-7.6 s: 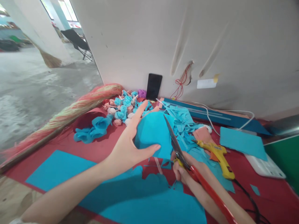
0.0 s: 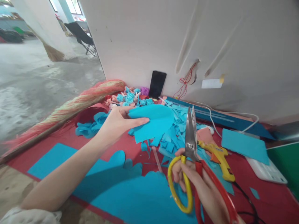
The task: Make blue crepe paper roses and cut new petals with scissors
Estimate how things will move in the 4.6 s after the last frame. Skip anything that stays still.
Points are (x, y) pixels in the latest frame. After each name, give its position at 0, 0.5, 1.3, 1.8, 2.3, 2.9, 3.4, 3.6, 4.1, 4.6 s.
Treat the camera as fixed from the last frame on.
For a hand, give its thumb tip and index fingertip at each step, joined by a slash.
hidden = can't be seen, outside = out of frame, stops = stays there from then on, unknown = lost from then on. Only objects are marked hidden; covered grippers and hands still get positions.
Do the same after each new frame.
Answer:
large scissors with red and yellow handles: (192, 159) (188, 162) (188, 163) (202, 146) (193, 152) (197, 151) (201, 148) (193, 152) (196, 149) (202, 147)
stack of blue crepe paper petals: (152, 122) (156, 129) (157, 131) (172, 150) (170, 166) (169, 152) (172, 147) (167, 158) (166, 155) (168, 144)
left hand: (148, 121)/(146, 115) (151, 129)/(149, 124) (153, 131)/(150, 126) (171, 149)/(167, 122) (172, 173)/(175, 170) (175, 165)/(177, 161) (177, 161)/(171, 127) (168, 144)/(171, 126) (172, 146)/(173, 133) (174, 149)/(171, 167)
right hand: (179, 156)/(175, 158) (177, 162)/(174, 161) (176, 161)/(174, 163) (180, 156)/(186, 140) (180, 166)/(177, 149) (180, 161)/(182, 146) (182, 158)/(184, 143) (177, 167)/(178, 153) (176, 163)/(180, 147) (185, 154)/(186, 142)

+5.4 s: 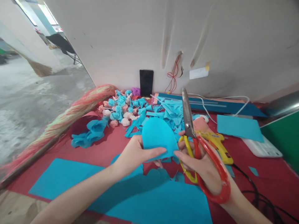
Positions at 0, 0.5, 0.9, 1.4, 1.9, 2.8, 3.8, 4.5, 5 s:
large scissors with red and yellow handles: (192, 138) (193, 138) (192, 140) (190, 142) (171, 160) (171, 162) (166, 158) (166, 158) (165, 161)
stack of blue crepe paper petals: (159, 139) (159, 137) (158, 139) (152, 135) (133, 118) (133, 121) (126, 119) (128, 120) (129, 119)
left hand: (167, 150)/(164, 151) (167, 147)/(165, 144) (168, 152)/(168, 142) (163, 148)/(159, 130) (147, 130)/(140, 114) (148, 133)/(141, 117) (142, 129)/(133, 114) (142, 129)/(133, 114) (144, 130)/(135, 114)
right hand: (174, 147)/(179, 134) (172, 149)/(180, 134) (171, 151)/(178, 137) (173, 147)/(171, 145) (158, 161)/(158, 156) (166, 163)/(165, 151) (167, 166)/(165, 147) (168, 169)/(165, 149) (161, 167)/(162, 154)

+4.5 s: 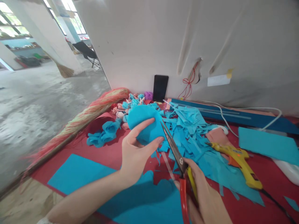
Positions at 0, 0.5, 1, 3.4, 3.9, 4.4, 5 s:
large scissors with red and yellow handles: (183, 170) (184, 175) (182, 173) (191, 177) (194, 173) (207, 165) (227, 153)
stack of blue crepe paper petals: (146, 126) (148, 125) (146, 125) (159, 140) (162, 139) (173, 145) (186, 153)
left hand: (161, 138)/(152, 120) (164, 138)/(154, 121) (160, 137)/(152, 119) (171, 155)/(165, 138) (174, 154)/(166, 136) (186, 161)/(178, 139) (190, 162)/(189, 158)
right hand: (186, 184)/(183, 161) (179, 181)/(179, 166) (179, 174)/(178, 164) (183, 178)/(186, 165) (184, 172)/(186, 166) unknown

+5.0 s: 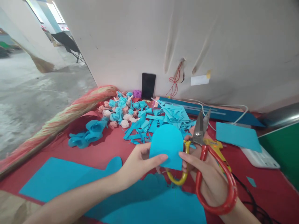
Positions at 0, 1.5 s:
large scissors with red and yellow handles: (199, 144) (209, 141)
stack of blue crepe paper petals: (166, 147) (171, 164)
left hand: (169, 155)/(169, 151) (166, 165)/(163, 164)
right hand: (179, 151)/(185, 155) (185, 150)/(187, 147)

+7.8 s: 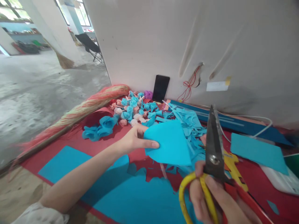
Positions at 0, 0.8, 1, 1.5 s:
large scissors with red and yellow handles: (217, 175) (183, 160) (190, 161) (190, 161)
stack of blue crepe paper petals: (167, 143) (167, 132) (172, 140) (180, 163)
left hand: (159, 147)/(152, 147) (164, 136)/(162, 141) (170, 146)/(172, 147) (179, 172)/(179, 137)
right hand: (201, 177)/(193, 183) (187, 166)/(185, 153) (181, 164)/(185, 152) (198, 171)/(196, 172)

